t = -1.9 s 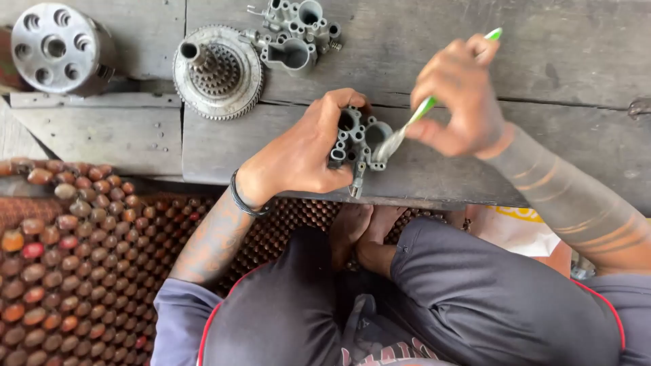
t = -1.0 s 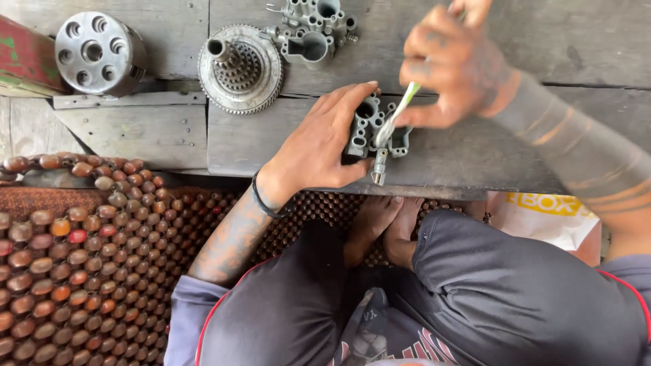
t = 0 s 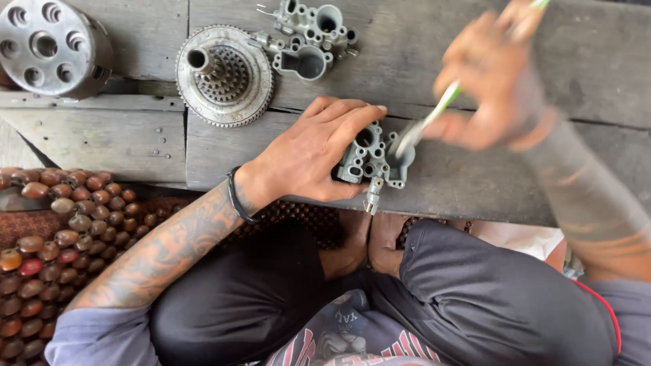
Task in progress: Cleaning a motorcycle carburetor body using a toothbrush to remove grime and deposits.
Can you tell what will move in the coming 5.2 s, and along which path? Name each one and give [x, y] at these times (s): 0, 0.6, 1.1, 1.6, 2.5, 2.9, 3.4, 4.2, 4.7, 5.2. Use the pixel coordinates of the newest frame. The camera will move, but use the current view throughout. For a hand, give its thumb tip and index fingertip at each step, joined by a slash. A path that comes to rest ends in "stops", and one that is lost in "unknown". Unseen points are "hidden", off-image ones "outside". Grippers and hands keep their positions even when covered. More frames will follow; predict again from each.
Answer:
green and white toothbrush: [460, 81] [471, 81] [517, 47] [448, 115] [458, 106] [458, 102] [501, 63] [456, 133] [456, 130] [472, 118]
right hand: [416, 130]/[445, 98] [416, 127]/[453, 92] [460, 77]/[494, 60] [385, 156]/[422, 126] [392, 150]/[431, 119] [398, 143]/[436, 111] [442, 93]/[472, 74] [406, 165]/[423, 133] [392, 158]/[414, 131] [408, 141]/[433, 116]

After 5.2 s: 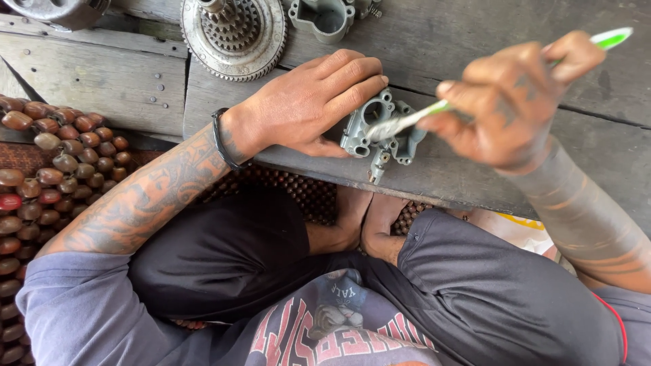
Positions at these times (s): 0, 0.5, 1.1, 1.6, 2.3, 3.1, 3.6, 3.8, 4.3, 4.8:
green and white toothbrush: [483, 91] [481, 89] [537, 35] [514, 54] [525, 39] [529, 35] [533, 41] [481, 84] [504, 74] [487, 94]
left hand: [364, 154]/[383, 79] [367, 153]/[380, 73] [368, 153]/[379, 72] [368, 149]/[380, 70] [362, 159]/[392, 68] [355, 147]/[395, 71] [357, 148]/[394, 76] [358, 147]/[393, 76] stops
right hand: [415, 112]/[444, 88] [411, 117]/[440, 99] [482, 60]/[510, 39] [457, 90]/[485, 72] [474, 70]/[497, 53] [473, 66]/[499, 54] [481, 66]/[509, 56] [435, 115]/[466, 90] [455, 96]/[489, 82] [434, 121]/[477, 100]

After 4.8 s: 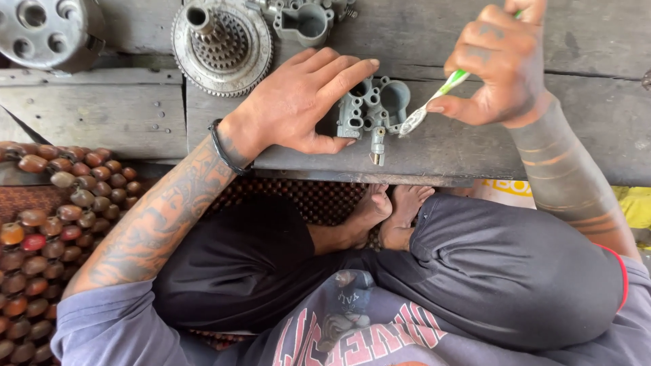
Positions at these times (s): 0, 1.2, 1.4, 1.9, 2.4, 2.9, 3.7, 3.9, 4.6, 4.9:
green and white toothbrush: [466, 69] [487, 64] [490, 65] [477, 81] [511, 70] [500, 95] [498, 100] [508, 102] [503, 103] [503, 105]
left hand: [347, 138]/[372, 61] [344, 142]/[365, 59] [342, 143]/[365, 59] [346, 141]/[367, 60] [348, 140]/[367, 58] [357, 144]/[364, 58] [357, 146]/[361, 60] [357, 146]/[361, 59] [356, 145]/[361, 59] [358, 157]/[355, 68]
right hand: [420, 102]/[458, 77] [425, 101]/[470, 67] [427, 100]/[472, 67] [417, 112]/[455, 82] [444, 92]/[494, 69] [435, 116]/[472, 88] [429, 119]/[467, 94] [430, 120]/[480, 93] [426, 119]/[477, 95] [426, 115]/[477, 95]

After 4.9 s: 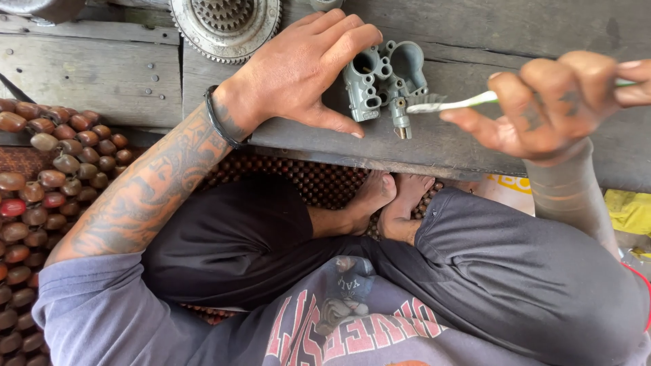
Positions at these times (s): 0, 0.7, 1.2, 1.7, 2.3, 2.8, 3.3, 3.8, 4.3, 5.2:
green and white toothbrush: [529, 91] [520, 84] [514, 87] [520, 80] [538, 78] [508, 89] [515, 76] [504, 72] [481, 84] [563, 62]
left hand: [368, 137]/[376, 36] [371, 135]/[376, 37] [369, 135]/[375, 38] [371, 133]/[376, 36] [370, 133]/[376, 35] [368, 133]/[375, 35] [372, 133]/[376, 36] [369, 133]/[373, 37] [365, 134]/[371, 38] [384, 117]/[381, 27]
right hand: [443, 97]/[501, 78] [444, 92]/[493, 74] [439, 109]/[488, 88] [436, 111]/[476, 85] [468, 96]/[520, 70] [421, 119]/[470, 91] [432, 94]/[481, 79] [433, 96]/[472, 82] [414, 99]/[450, 87] [522, 62]/[536, 60]

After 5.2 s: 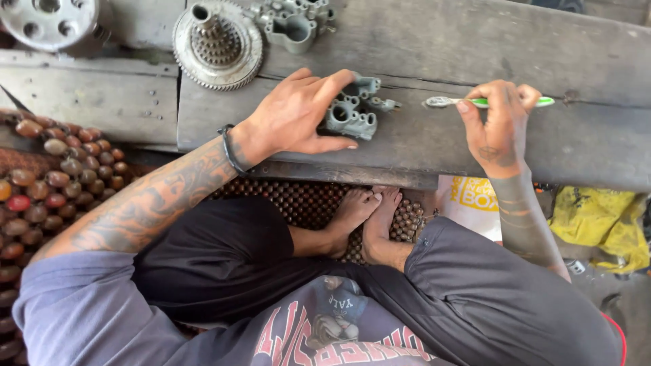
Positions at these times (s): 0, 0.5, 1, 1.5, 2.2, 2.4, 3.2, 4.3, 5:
gray metal carburetor body: [353, 106] [350, 124] [356, 103] stops
green and white toothbrush: [488, 102] [482, 115] [483, 105] [423, 113] [452, 104] [423, 115] [419, 121] [412, 120] [427, 116]
left hand: [356, 142]/[350, 74] [337, 157]/[358, 85] [334, 144]/[363, 63] [323, 147]/[360, 62] [326, 158]/[358, 63] [327, 159]/[358, 64] [325, 152]/[353, 63] [331, 149]/[348, 69] [331, 149]/[346, 68]
right hand: [459, 102]/[469, 101] [448, 113]/[463, 104] [449, 111]/[462, 106] [383, 128]/[397, 120] [410, 118]/[427, 118] [382, 132]/[400, 126] [379, 137]/[393, 127] [377, 137]/[392, 128] [389, 128]/[402, 121]

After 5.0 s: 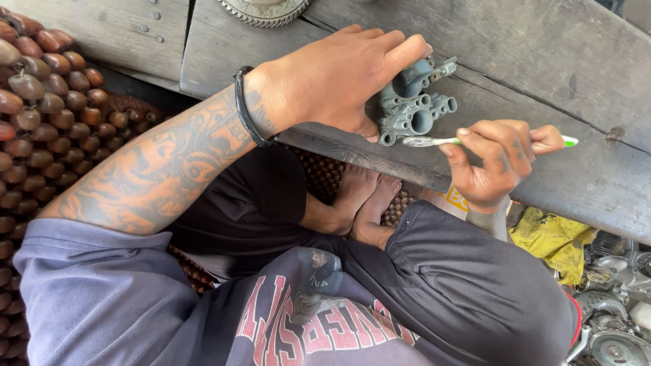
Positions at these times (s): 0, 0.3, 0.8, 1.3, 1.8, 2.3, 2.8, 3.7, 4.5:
green and white toothbrush: [488, 141] [481, 142] [484, 140] [479, 144] [487, 143] [473, 142] [482, 150] [497, 153] [505, 152]
left hand: [361, 140]/[419, 51] [362, 140]/[420, 52] [361, 137]/[416, 52] [368, 140]/[423, 45] [366, 138]/[431, 52] [364, 136]/[432, 54] [376, 111]/[406, 57] [387, 142]/[440, 55] [385, 141]/[439, 53]
right hand: [440, 139]/[455, 135] [433, 142]/[446, 135] [439, 140]/[455, 136] [431, 139]/[447, 136] [442, 144]/[452, 138] [425, 145]/[442, 144] [435, 151]/[446, 149] [448, 143]/[461, 144] [459, 144]/[474, 139]

